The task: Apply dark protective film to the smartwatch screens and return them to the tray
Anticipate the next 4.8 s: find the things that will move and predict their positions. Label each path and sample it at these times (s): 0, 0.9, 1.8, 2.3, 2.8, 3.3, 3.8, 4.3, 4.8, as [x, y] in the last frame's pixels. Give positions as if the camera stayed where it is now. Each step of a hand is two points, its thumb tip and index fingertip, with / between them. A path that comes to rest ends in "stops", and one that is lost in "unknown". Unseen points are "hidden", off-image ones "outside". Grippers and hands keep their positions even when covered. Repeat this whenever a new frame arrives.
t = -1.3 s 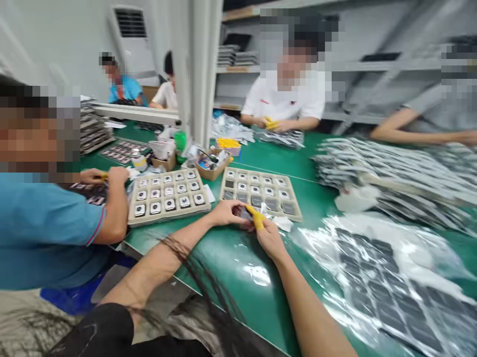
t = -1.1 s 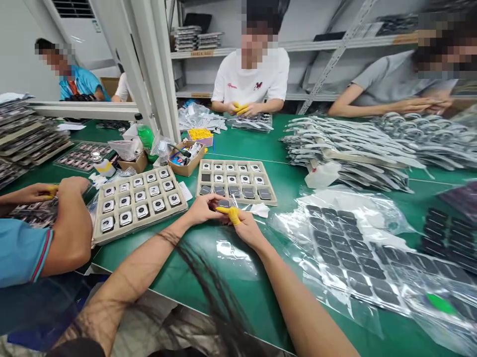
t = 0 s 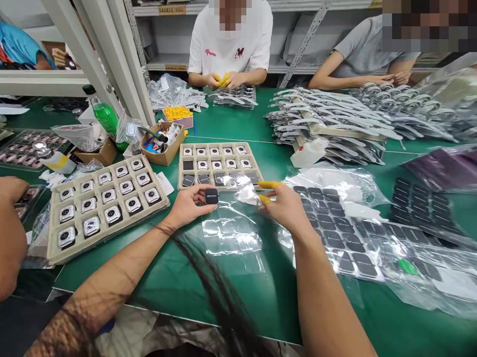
smartwatch body: [212, 196] [213, 200] [188, 161] stops
smartwatch body: [202, 165] [202, 165] [202, 165] [200, 164] [209, 187] [213, 204] [210, 193] [215, 201] [213, 201]
white wiping cloth: [249, 194] [216, 204] [243, 190] [243, 190] [243, 190] [235, 195] [237, 198] [219, 209] [239, 196]
left hand: [216, 210]/[213, 191] [218, 217]/[217, 198] [190, 171]/[188, 157] [201, 167]/[204, 165] [227, 188]/[207, 194] [227, 209]/[201, 200] [224, 209]/[211, 186] [219, 217]/[216, 197] [222, 215]/[215, 196]
right hand: [258, 200]/[255, 200] [219, 199]/[218, 199] [205, 205]/[200, 198] [204, 207]/[198, 201] [212, 193]/[209, 179] [227, 189]/[222, 195] [236, 195]/[236, 196] [217, 201]/[211, 201] [224, 193]/[222, 193]

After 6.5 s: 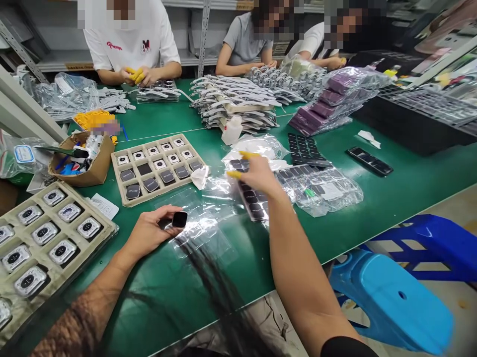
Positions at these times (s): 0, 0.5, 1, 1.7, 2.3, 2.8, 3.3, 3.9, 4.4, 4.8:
smartwatch body: [180, 219] [180, 219] [164, 202] [175, 213] [173, 211] [173, 209] [179, 212] [180, 212] [176, 212] [173, 207]
clear sheet of dark films: [253, 188] [256, 183] [279, 139] [171, 239] [172, 240] [173, 243] stops
dark protective film: hidden hidden hidden [196, 258] [194, 249] [236, 237] [177, 212] [176, 213] [179, 212] [174, 207]
left hand: [183, 226]/[183, 214] [186, 223]/[181, 214] [178, 209]/[160, 194] [186, 222]/[175, 208] [185, 221]/[175, 206] [186, 221]/[177, 204] [185, 223]/[183, 203] [183, 223]/[183, 203] [184, 223]/[182, 205] [185, 219]/[170, 201]
right hand: [228, 172]/[237, 155] [269, 171]/[270, 169] [300, 135]/[289, 127] [197, 266]/[189, 251] [192, 250]/[191, 242] [196, 215]/[210, 216] [168, 210]/[184, 205] [169, 212]/[183, 205] [168, 214]/[183, 201] [171, 197]/[177, 207]

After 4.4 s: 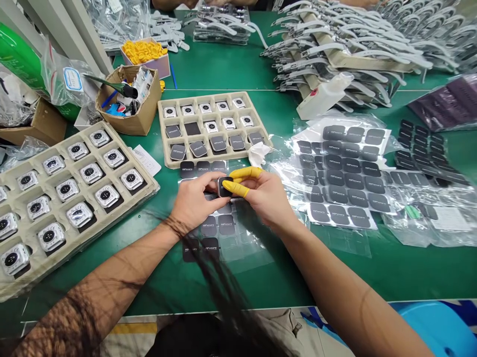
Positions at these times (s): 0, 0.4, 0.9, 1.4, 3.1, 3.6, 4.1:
smartwatch body: [225, 186] [221, 179] [190, 123] hidden [191, 130] stops
smartwatch body: [211, 126] [211, 126] [211, 126] [207, 119] [219, 182] stops
white wiping cloth: [259, 154] [259, 154] [259, 154] [259, 154] [252, 159] [274, 165] [330, 147]
dark protective film: [225, 186] [218, 179] hidden hidden [191, 130] stops
left hand: [225, 200]/[227, 179] [233, 197]/[216, 171] [210, 127]/[196, 113] [212, 133]/[208, 116] [231, 202]/[221, 177] [229, 197]/[221, 176] [228, 197]/[221, 176]
right hand: [217, 187]/[232, 174] [219, 166]/[220, 180] [201, 191]/[196, 193] [216, 168]/[209, 163] [256, 153]/[264, 160] [276, 155]/[287, 154] [324, 131]/[327, 142]

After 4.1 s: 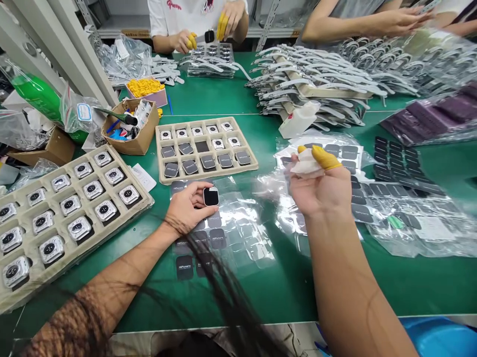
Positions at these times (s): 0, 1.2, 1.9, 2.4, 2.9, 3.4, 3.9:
white wiping cloth: [307, 164] [237, 176] [233, 183] [240, 178] stops
clear sheet of dark films: [209, 233] [209, 233] [209, 233] [209, 233] [199, 232] [196, 232] [205, 232]
dark protective film: [205, 265] [205, 265] [205, 265] [205, 265] [201, 251] [200, 253] [221, 198]
right hand: [300, 150]/[305, 159] [232, 176]/[240, 185] [220, 186]/[220, 189] [229, 230]/[223, 212] [211, 242]/[202, 237] [215, 238]/[202, 247] [216, 190]/[233, 193]

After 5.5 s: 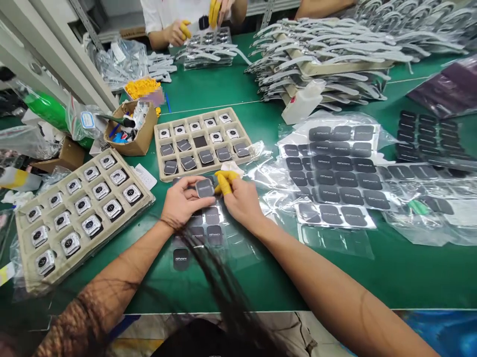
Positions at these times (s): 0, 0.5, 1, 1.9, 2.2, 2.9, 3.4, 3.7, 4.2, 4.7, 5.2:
smartwatch body: [205, 188] [195, 134] [197, 137] [201, 143] stops
smartwatch body: [216, 137] [216, 137] [214, 129] [208, 186] [210, 188] [207, 191] [206, 182] [207, 182] [211, 186] [216, 193] [216, 195]
white wiping cloth: [233, 169] [233, 169] [233, 169] [233, 169] [241, 170] [209, 190] [242, 175] stops
dark protective film: [205, 187] [196, 134] [197, 137] [201, 143] stops
dark protective film: [181, 259] [181, 259] [181, 259] [181, 259] [181, 259] [181, 259] [187, 259] [194, 244] [206, 218] [218, 192] [215, 194]
left hand: [213, 202]/[202, 184] [207, 141]/[202, 130] [210, 133]/[210, 126] [222, 203]/[205, 180] [221, 202]/[208, 182] [220, 208]/[213, 189] [213, 194]/[203, 178] [216, 195]/[205, 177] [218, 198]/[209, 179] [220, 206]/[219, 186] [219, 208]/[220, 188]

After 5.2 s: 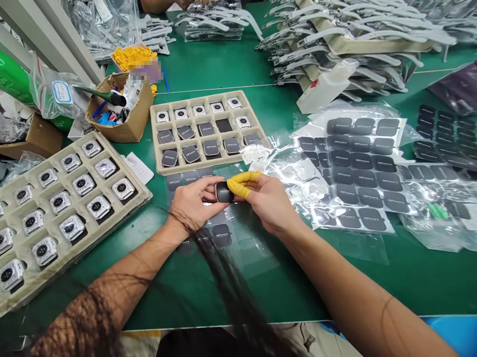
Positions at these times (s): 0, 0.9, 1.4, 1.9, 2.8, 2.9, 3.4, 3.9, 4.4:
smartwatch body: [223, 191] [221, 193] [218, 120] [220, 122] [223, 127] stops
smartwatch body: [242, 122] [242, 122] [242, 122] [234, 142] [215, 189] [214, 187] [215, 191] [211, 182] [210, 181]
white wiping cloth: [255, 157] [255, 157] [255, 157] [255, 157] [260, 165] [258, 163] [220, 190] [235, 176] [235, 174]
dark protective film: [225, 191] [222, 193] [219, 120] [220, 122] [223, 127] stops
left hand: [226, 207]/[227, 184] [229, 209]/[220, 184] [221, 135]/[214, 118] [246, 120]/[246, 110] [233, 211]/[215, 182] [230, 209]/[214, 180] [230, 211]/[217, 182] [222, 198]/[212, 178] [219, 197]/[209, 176]
right hand: [215, 185]/[229, 185] [210, 181]/[224, 190] [188, 210]/[194, 212] unknown

